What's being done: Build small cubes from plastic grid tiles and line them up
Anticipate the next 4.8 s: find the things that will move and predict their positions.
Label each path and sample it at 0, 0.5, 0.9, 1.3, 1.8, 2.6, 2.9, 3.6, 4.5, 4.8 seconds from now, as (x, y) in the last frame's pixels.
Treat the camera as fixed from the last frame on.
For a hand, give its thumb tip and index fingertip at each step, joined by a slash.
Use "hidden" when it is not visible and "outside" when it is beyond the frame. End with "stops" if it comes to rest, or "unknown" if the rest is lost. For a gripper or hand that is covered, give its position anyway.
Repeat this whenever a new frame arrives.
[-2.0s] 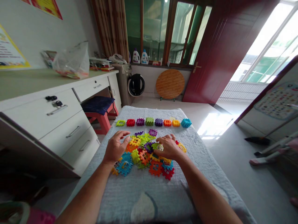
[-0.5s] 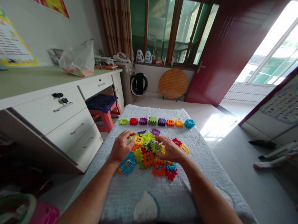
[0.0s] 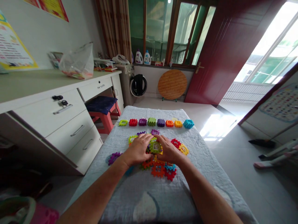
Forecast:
lime green window tile: (156, 147) (153, 143) (154, 143) (155, 142) (137, 128) (124, 121) stops
left hand: (152, 153)/(155, 138) (152, 149)/(155, 137) (153, 149)/(157, 136) (152, 145)/(157, 137) (137, 134)/(138, 126) (119, 126)/(124, 119) (119, 127)/(125, 119) (121, 126)/(126, 122) (121, 126)/(128, 119) (123, 121)/(129, 115)
right hand: (158, 155)/(153, 137) (156, 151)/(155, 136) (157, 150)/(154, 137) (157, 149)/(155, 136) (160, 143)/(161, 129) (164, 141)/(161, 132) (164, 141)/(161, 132) (164, 142)/(160, 134) stops

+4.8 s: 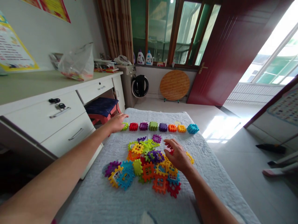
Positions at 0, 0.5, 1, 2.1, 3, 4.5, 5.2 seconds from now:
green grid tile: hidden hidden hidden (158, 156) (158, 151) (164, 149) (159, 154)
solid lime green tile: (138, 167) (138, 167) (138, 167) (139, 167) (138, 158) stops
left hand: (123, 126)/(129, 119) (130, 149)/(134, 142) (130, 142)/(133, 140) (138, 164)/(140, 161) (130, 146)/(131, 143) stops
right hand: (166, 150)/(163, 143) (163, 154)/(159, 147) (157, 165)/(149, 154) (157, 161)/(154, 149) (160, 157)/(159, 156) (165, 154)/(163, 141) (159, 160)/(157, 145)

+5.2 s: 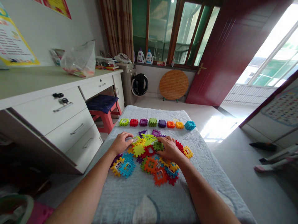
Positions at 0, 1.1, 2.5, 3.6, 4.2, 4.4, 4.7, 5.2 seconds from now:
green grid tile: (158, 146) (155, 119) (153, 120) stops
right hand: (158, 152)/(156, 139) (156, 122)/(155, 112) (168, 133)/(165, 127) (166, 139)/(166, 133) (166, 142)/(162, 142) (164, 142)/(160, 138) (161, 149)/(160, 139) (167, 138)/(166, 130)

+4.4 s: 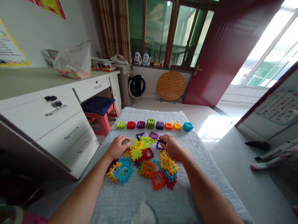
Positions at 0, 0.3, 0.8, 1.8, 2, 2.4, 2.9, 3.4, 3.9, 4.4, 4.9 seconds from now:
dark purple frame tile: (161, 143) (160, 145) (165, 137) (164, 133) (163, 124) (160, 122) stops
purple window tile: (154, 135) (154, 135) (154, 135) (154, 135) (154, 135) (154, 135) (154, 135) (155, 136) (160, 140) (159, 143) (159, 143)
left hand: (129, 143)/(130, 141) (130, 143)/(130, 141) (129, 143)/(130, 141) (129, 143)/(131, 141) (129, 143)/(131, 141) (129, 143)/(130, 141) (130, 143)/(130, 141) (129, 143)/(130, 141) (133, 149)/(134, 142) (133, 147)/(133, 141) (130, 149)/(131, 141)
right hand: (162, 144)/(158, 141) (159, 152)/(158, 141) (165, 140)/(164, 132) (164, 137)/(162, 126) (163, 128)/(162, 117) (161, 126)/(159, 116) (161, 126)/(159, 116) (155, 141)/(154, 132) (163, 140)/(160, 134) (141, 164)/(137, 163) (138, 165)/(138, 163)

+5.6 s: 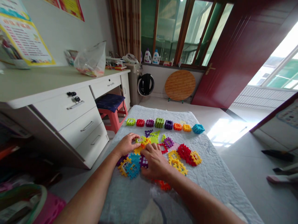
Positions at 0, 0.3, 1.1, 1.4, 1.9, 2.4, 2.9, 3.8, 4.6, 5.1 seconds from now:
purple window tile: (169, 142) (168, 142) (168, 141) (168, 140) (168, 140) (153, 147) (151, 146) (153, 145) (159, 141) (148, 123)
purple window tile: (144, 162) (158, 143) (168, 141) (168, 140) (168, 140) (153, 147) (151, 146) (153, 145) (159, 141) (148, 123)
left hand: (141, 144)/(141, 139) (140, 144)/(141, 139) (141, 144)/(141, 139) (141, 144)/(141, 139) (141, 144)/(141, 139) (149, 154)/(151, 139) (149, 154)/(151, 140) (151, 150)/(155, 138) (156, 145)/(158, 137) (147, 129)/(149, 122)
right hand: (142, 168)/(141, 157) (155, 147)/(154, 138) (166, 145)/(168, 136) (165, 143)/(168, 134) (166, 143)/(168, 133) (153, 153)/(151, 134) (152, 154)/(151, 134) (155, 152)/(153, 140) (158, 147)/(157, 135) (162, 143)/(163, 130)

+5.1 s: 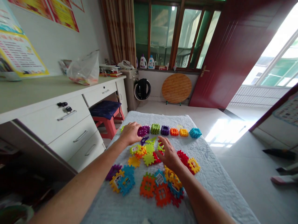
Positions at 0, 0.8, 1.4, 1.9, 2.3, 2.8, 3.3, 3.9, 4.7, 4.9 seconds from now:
purple window tile: (142, 131) (146, 127) stops
solid lime green tile: (149, 159) (149, 159) (149, 159) (149, 159) (149, 158) (157, 157) (154, 147) (148, 149) (150, 148) (150, 148)
lime green window tile: (135, 149) (135, 149) (135, 149) (135, 149) (134, 150) (132, 153) stops
left hand: (142, 138)/(143, 130) (143, 132)/(146, 126) (140, 129)/(144, 120) (130, 151)/(136, 146) (135, 157)/(137, 146) (130, 157)/(136, 153) (136, 156)/(136, 154) (137, 163)/(138, 146) (136, 159)/(137, 146) (136, 157)/(136, 146)
right hand: (157, 152)/(157, 138) (160, 151)/(156, 142) (160, 151)/(156, 142) (162, 150)/(157, 149) (151, 167)/(147, 153) (156, 163)/(153, 154) (154, 152)/(150, 142) (147, 157)/(146, 147) (151, 148)/(148, 143) (154, 146)/(148, 142)

